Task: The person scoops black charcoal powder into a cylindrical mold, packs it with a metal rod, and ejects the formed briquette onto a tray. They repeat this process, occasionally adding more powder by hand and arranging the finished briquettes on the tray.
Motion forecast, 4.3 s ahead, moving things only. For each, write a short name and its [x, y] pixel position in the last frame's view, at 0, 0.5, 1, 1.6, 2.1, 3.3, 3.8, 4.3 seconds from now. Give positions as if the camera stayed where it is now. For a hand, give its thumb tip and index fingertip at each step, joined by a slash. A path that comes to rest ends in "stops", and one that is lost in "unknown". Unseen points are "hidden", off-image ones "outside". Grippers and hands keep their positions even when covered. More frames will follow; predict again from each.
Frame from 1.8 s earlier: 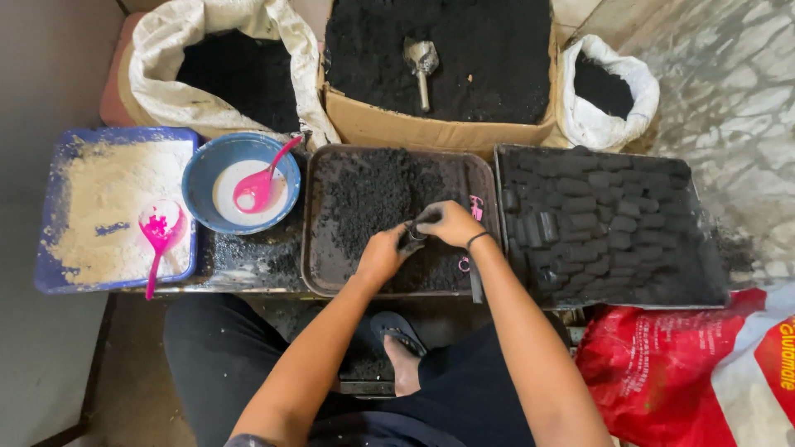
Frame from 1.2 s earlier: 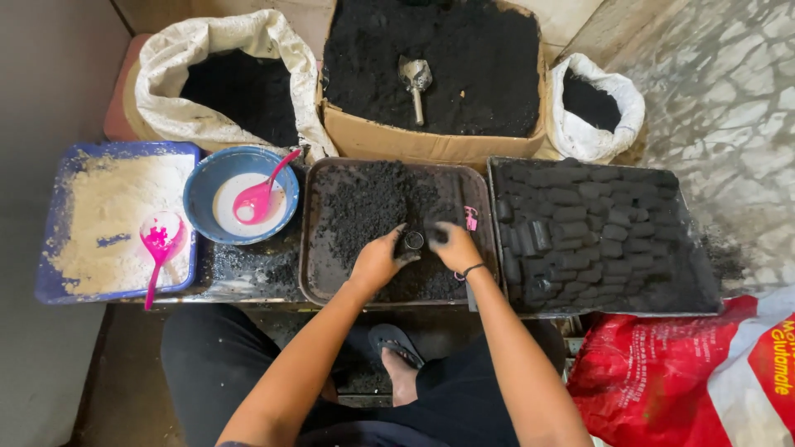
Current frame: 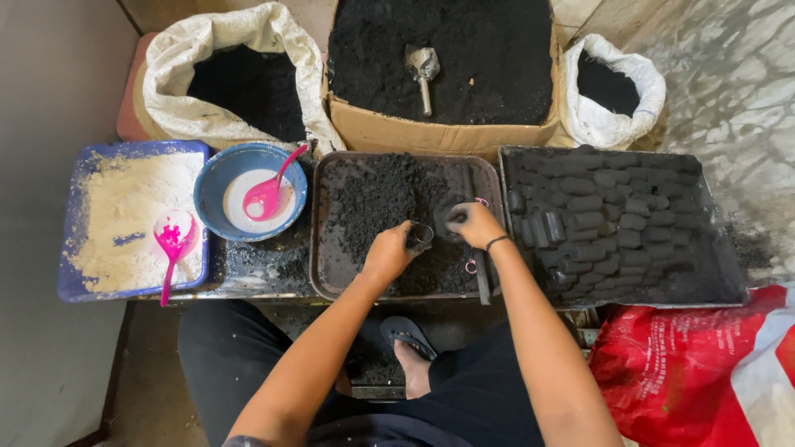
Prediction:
long gray metal rod: [477, 236] [478, 234] [509, 172] [479, 187] [464, 195] [453, 193] [486, 185] [457, 215]
left hand: [421, 251]/[416, 233] [398, 228]/[394, 206] [431, 247]/[424, 226] [428, 247]/[422, 230] stops
right hand: [447, 224]/[448, 217] [470, 248]/[478, 224] [502, 173]/[503, 178] [473, 190]/[474, 201] [442, 176]/[447, 204] [428, 187]/[431, 203] [458, 166]/[461, 197] [433, 198]/[438, 224]

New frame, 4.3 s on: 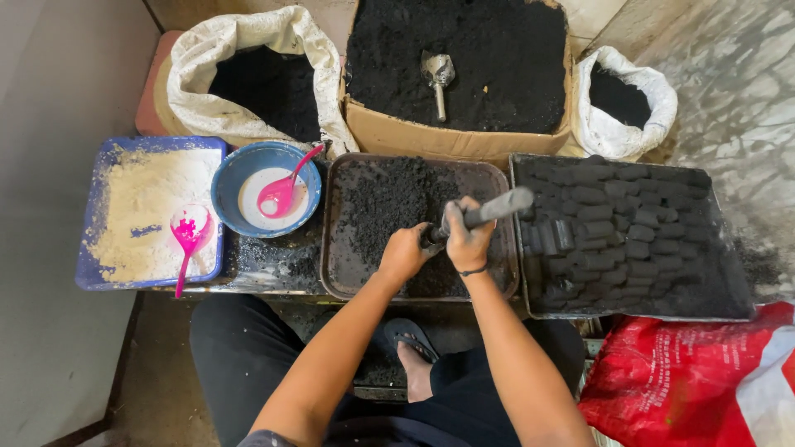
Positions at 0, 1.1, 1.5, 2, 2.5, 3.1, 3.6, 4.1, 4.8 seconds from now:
long gray metal rod: [473, 217] [477, 207] [476, 205] [493, 204] [472, 209] [470, 205] [475, 201] [511, 196] [481, 207]
right hand: [449, 201]/[453, 226] [452, 198]/[459, 218] [451, 192]/[459, 219] [465, 191]/[471, 218] [447, 200]/[454, 224] [443, 196]/[451, 219] [447, 195]/[456, 214] [476, 184]/[486, 212] [454, 194]/[461, 222]

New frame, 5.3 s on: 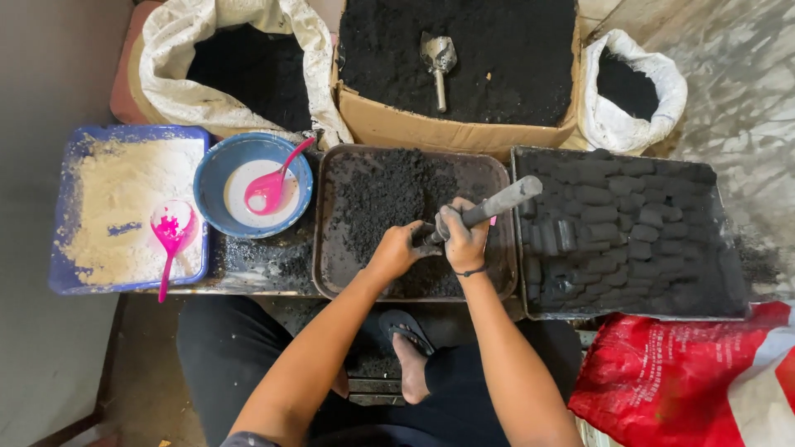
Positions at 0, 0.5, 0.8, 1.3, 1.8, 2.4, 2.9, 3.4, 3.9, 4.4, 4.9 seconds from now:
long gray metal rod: [473, 216] [470, 218] [468, 217] [484, 222] [497, 229] [469, 228] [474, 221] [498, 214] [468, 214] [469, 216] [479, 212]
right hand: [443, 206]/[453, 231] [437, 209]/[449, 232] [436, 209]/[447, 232] [457, 203]/[454, 228] [471, 208]/[470, 236] [436, 214]/[446, 238] [442, 209]/[453, 233] [461, 199]/[468, 228] [436, 207]/[445, 231] [435, 210]/[448, 232] [443, 205]/[456, 227]

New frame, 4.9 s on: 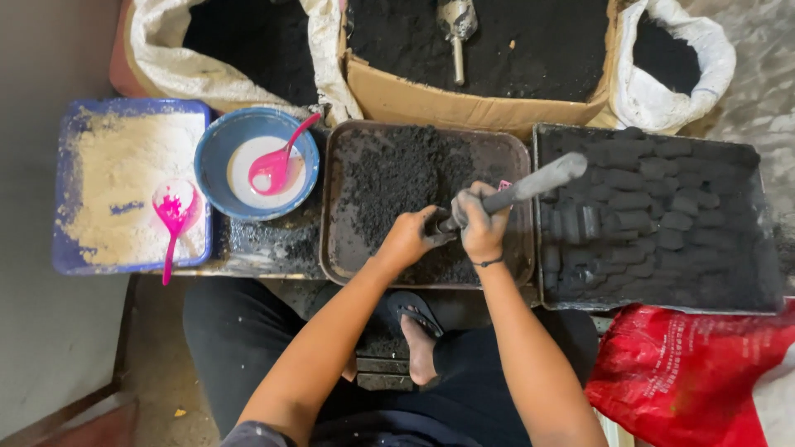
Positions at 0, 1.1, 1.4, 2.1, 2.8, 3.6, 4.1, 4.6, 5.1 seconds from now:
long gray metal rod: [499, 200] [483, 208] stops
left hand: [444, 240]/[443, 220] [450, 240]/[445, 222] [451, 243]/[445, 222] [449, 240]/[446, 219] [447, 243]/[444, 228] [448, 242]/[443, 221] [390, 211]/[391, 200] [446, 246]/[438, 204] [449, 244]/[444, 213]
right hand: [460, 191]/[473, 215] [476, 199]/[488, 198] [422, 198]/[435, 166] [449, 203]/[451, 187] [447, 235]/[447, 221] [430, 206]/[433, 173] [437, 209]/[438, 190] [453, 220]/[452, 202] [450, 233]/[451, 215]

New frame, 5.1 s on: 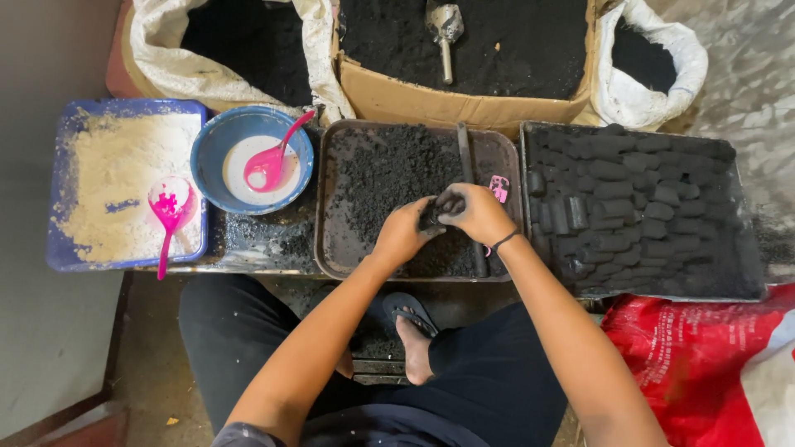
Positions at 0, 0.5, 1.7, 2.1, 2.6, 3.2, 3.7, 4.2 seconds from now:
left hand: [441, 231]/[436, 201] [433, 233]/[430, 191] [438, 232]/[435, 203] [439, 232]/[435, 208] [437, 236]/[435, 209] [436, 234]/[433, 209] [437, 233]/[433, 210] [437, 225]/[434, 218]
right hand: [442, 220]/[442, 203] [441, 212]/[446, 201] [461, 229]/[447, 225] [445, 219]/[449, 200] [435, 218]/[439, 211] [435, 218]/[445, 206] [435, 212]/[438, 209] [432, 216]/[445, 214]

